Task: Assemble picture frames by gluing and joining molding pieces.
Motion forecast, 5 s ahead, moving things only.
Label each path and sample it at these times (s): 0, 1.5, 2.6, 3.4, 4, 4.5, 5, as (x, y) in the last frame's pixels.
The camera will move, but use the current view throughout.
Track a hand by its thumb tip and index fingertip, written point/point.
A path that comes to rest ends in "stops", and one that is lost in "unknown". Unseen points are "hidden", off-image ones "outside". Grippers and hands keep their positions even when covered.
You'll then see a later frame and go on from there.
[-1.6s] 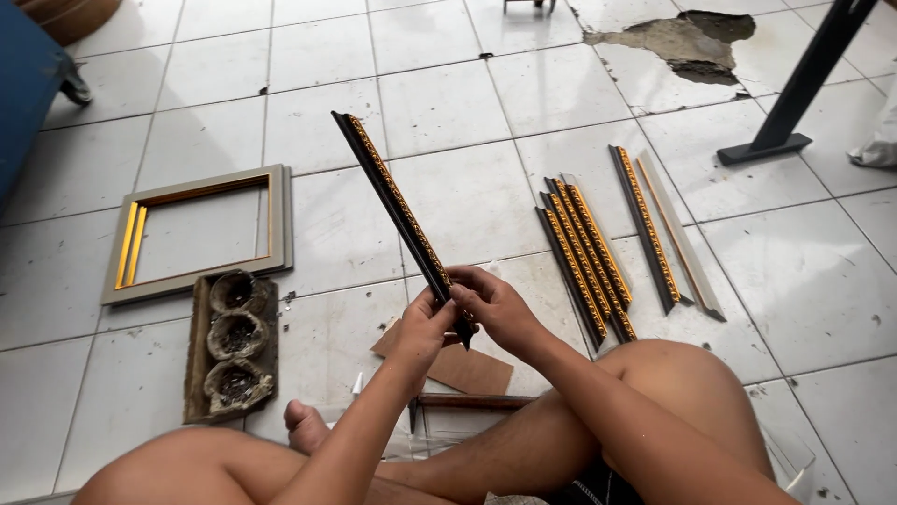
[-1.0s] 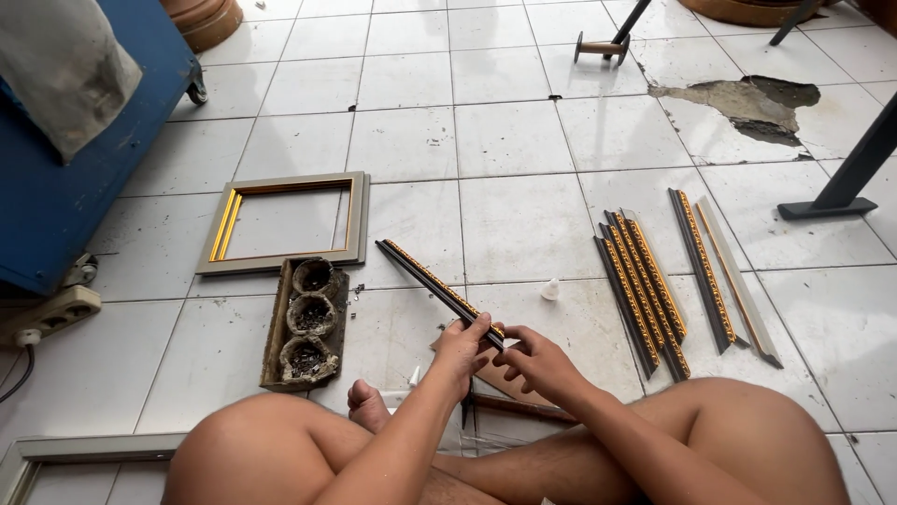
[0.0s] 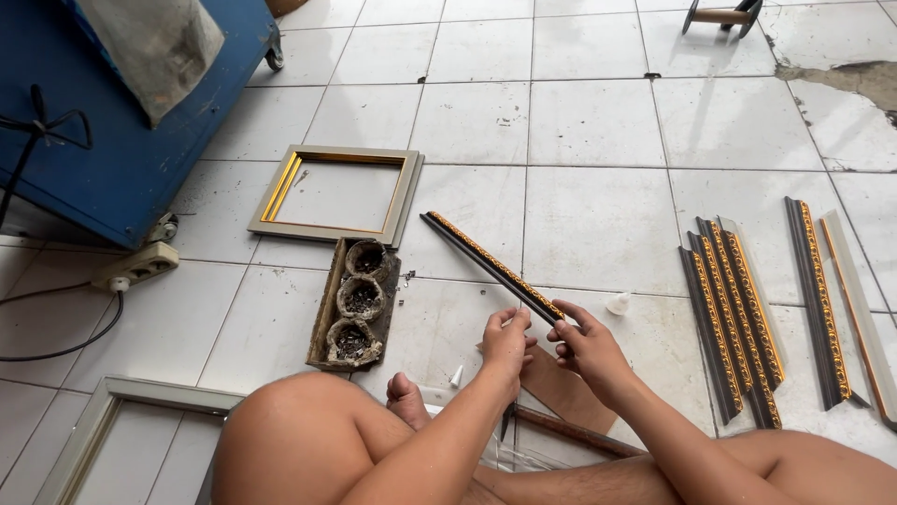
black and gold molding strip: (496, 269) (496, 246) stops
black and gold molding strip: (751, 303) (751, 303) (745, 314) (546, 280) (563, 224) (556, 229) (610, 219)
small white glue bottle: (618, 304) (618, 304) (618, 304) (618, 304) (594, 321) (573, 335) (573, 335)
hammer with wooden handle: (563, 428) (582, 377) (562, 384) stops
left hand: (526, 309)/(514, 312) (574, 373)/(576, 359) (562, 360)/(571, 346) (502, 325)/(495, 335) (531, 280)/(535, 273) (552, 287)/(548, 269) (576, 281)/(574, 264)
right hand: (558, 323)/(554, 306) (797, 325)/(801, 319) (754, 328)/(778, 336) (636, 306)/(633, 283) (611, 315)/(602, 302) (580, 343)/(565, 329) (573, 278)/(567, 287)

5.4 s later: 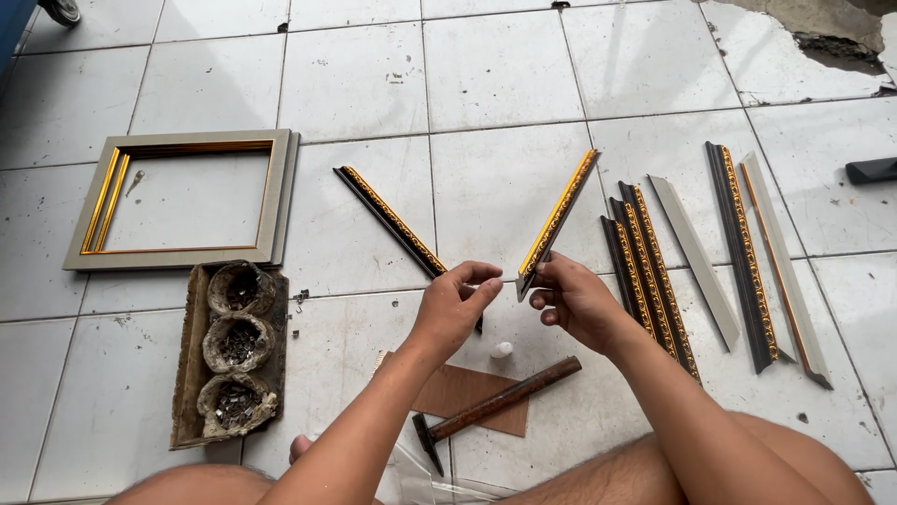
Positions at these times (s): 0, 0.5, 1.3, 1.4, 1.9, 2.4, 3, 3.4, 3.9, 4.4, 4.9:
black and gold molding strip: (405, 240) (405, 240) (405, 240) (405, 240) (405, 240) (405, 240) (408, 239) (386, 259) stops
black and gold molding strip: (558, 222) (551, 206) (555, 219) (557, 221) (558, 223) (549, 219) (558, 237) (551, 241) (532, 240) stops
left hand: (501, 281)/(501, 276) (532, 280)/(531, 308) (508, 289)/(517, 298) (509, 291)/(514, 301) (499, 289)/(499, 297) (508, 287)/(507, 288) (466, 321)/(474, 298) (471, 318)/(473, 299) (473, 316)/(477, 296) stops
right hand: (535, 269)/(522, 263) (529, 268)/(514, 266) (536, 267)/(531, 268) (535, 266)/(530, 267) (536, 263)/(530, 266) (528, 267)/(520, 272) (535, 284)/(534, 301) (527, 290)/(534, 304) (505, 291)/(516, 297) (504, 294)/(497, 272) (503, 293)/(496, 272)

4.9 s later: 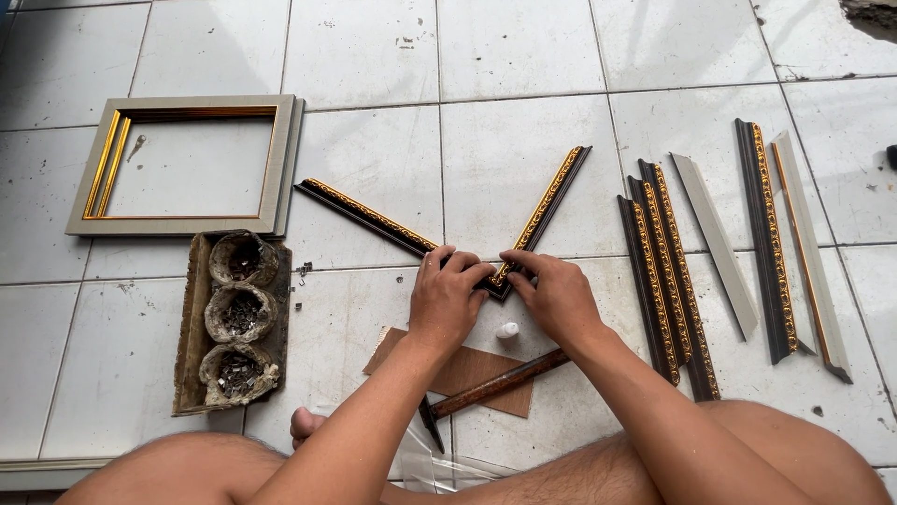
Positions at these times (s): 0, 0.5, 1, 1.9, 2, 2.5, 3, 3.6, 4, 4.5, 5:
left hand: (481, 294)/(490, 273) (484, 297)/(491, 275) (483, 296)/(492, 275) (486, 294)/(503, 282) (486, 291)/(506, 285) (485, 284)/(504, 278) (488, 283)/(501, 273) (500, 289)/(507, 286) (499, 287)/(507, 289) stops
right hand: (512, 275)/(506, 253) (513, 273)/(507, 251) (513, 273)/(506, 251) (526, 272)/(506, 254) (527, 273)/(506, 254) (523, 278)/(506, 254) (516, 280)/(508, 253) (534, 282)/(511, 253) (533, 284)/(512, 254) (532, 273)/(518, 248) (532, 273)/(516, 249)

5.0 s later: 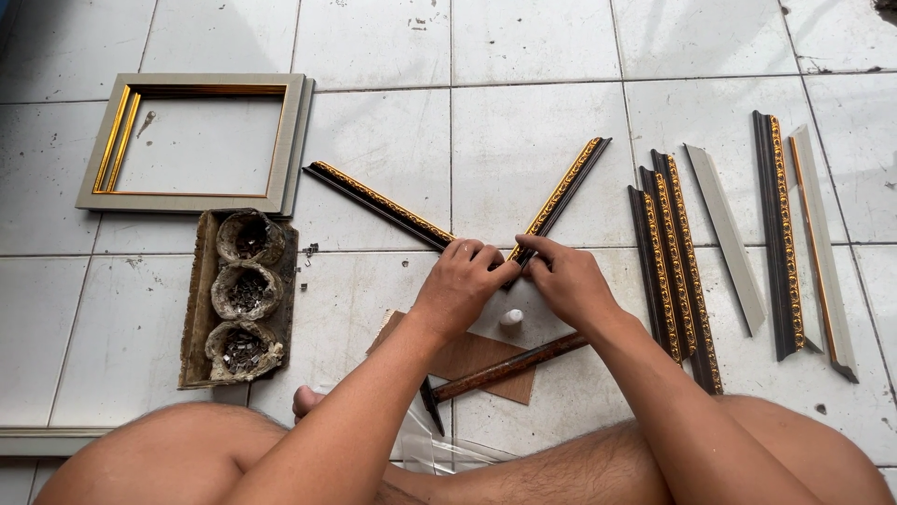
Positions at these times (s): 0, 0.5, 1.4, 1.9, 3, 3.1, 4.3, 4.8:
left hand: (498, 274)/(509, 270) (489, 280)/(508, 260) (480, 281)/(489, 260) (485, 279)/(492, 259) (487, 278)/(499, 260) (488, 277)/(502, 260) (496, 270)/(506, 270) (493, 270)/(507, 271)

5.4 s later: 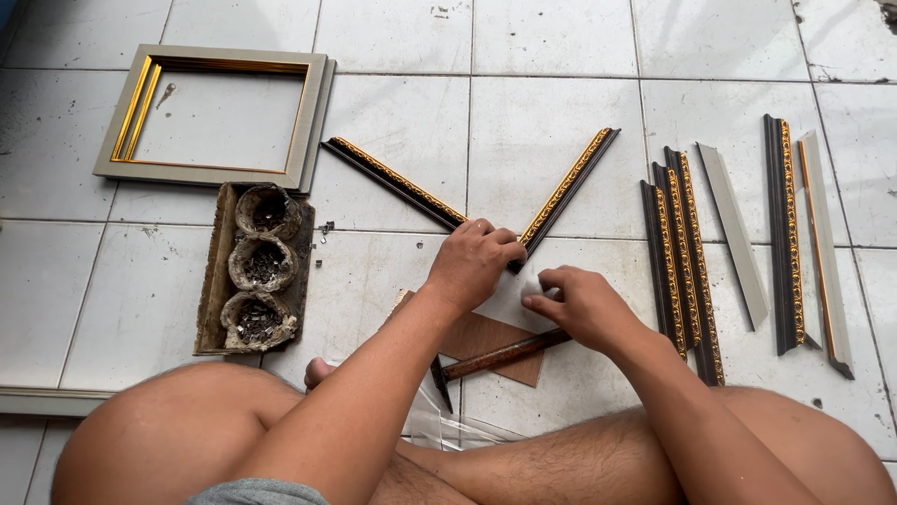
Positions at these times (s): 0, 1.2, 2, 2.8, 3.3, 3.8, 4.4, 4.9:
small white glue bottle: (531, 292) (533, 295) (532, 293) (532, 292) (532, 292) (531, 292) (602, 228) (602, 227)
right hand: (529, 301)/(534, 292) (522, 304)/(543, 306) (520, 298)/(542, 301) (517, 298)/(543, 306) (518, 301)/(542, 308) (519, 300)/(543, 308) (592, 235)/(598, 223) (599, 242)/(601, 214)

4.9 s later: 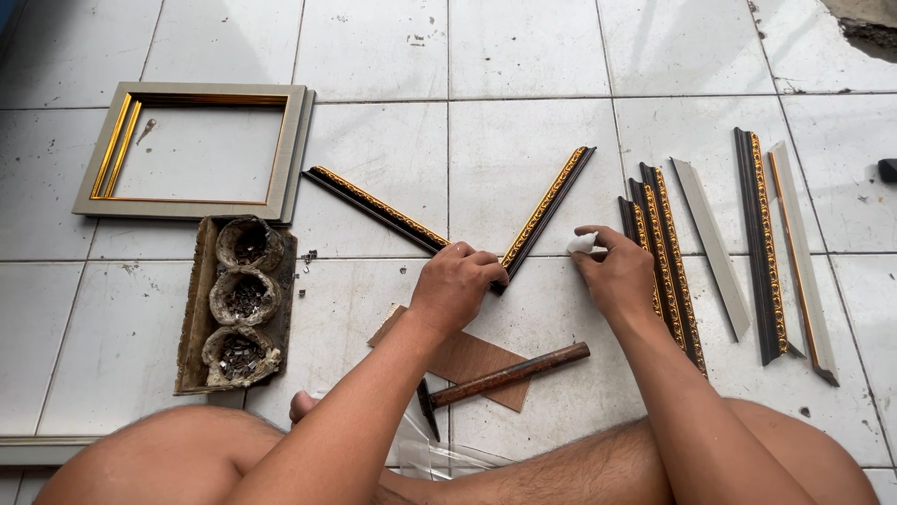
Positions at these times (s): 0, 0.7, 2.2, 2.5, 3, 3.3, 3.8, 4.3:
left hand: (485, 285)/(500, 278) (486, 284)/(501, 278) (501, 300)/(498, 256) (464, 279)/(479, 254) (464, 281)/(480, 261) (467, 282)/(485, 266) (469, 285)/(490, 268) (494, 263)/(504, 232)
right hand: (580, 261)/(580, 233) (499, 338)/(509, 337) (520, 308)/(540, 311) (519, 306)/(540, 310) (528, 280)/(522, 285) (527, 278)/(523, 284) (529, 269)/(522, 288) (526, 244)/(514, 265)

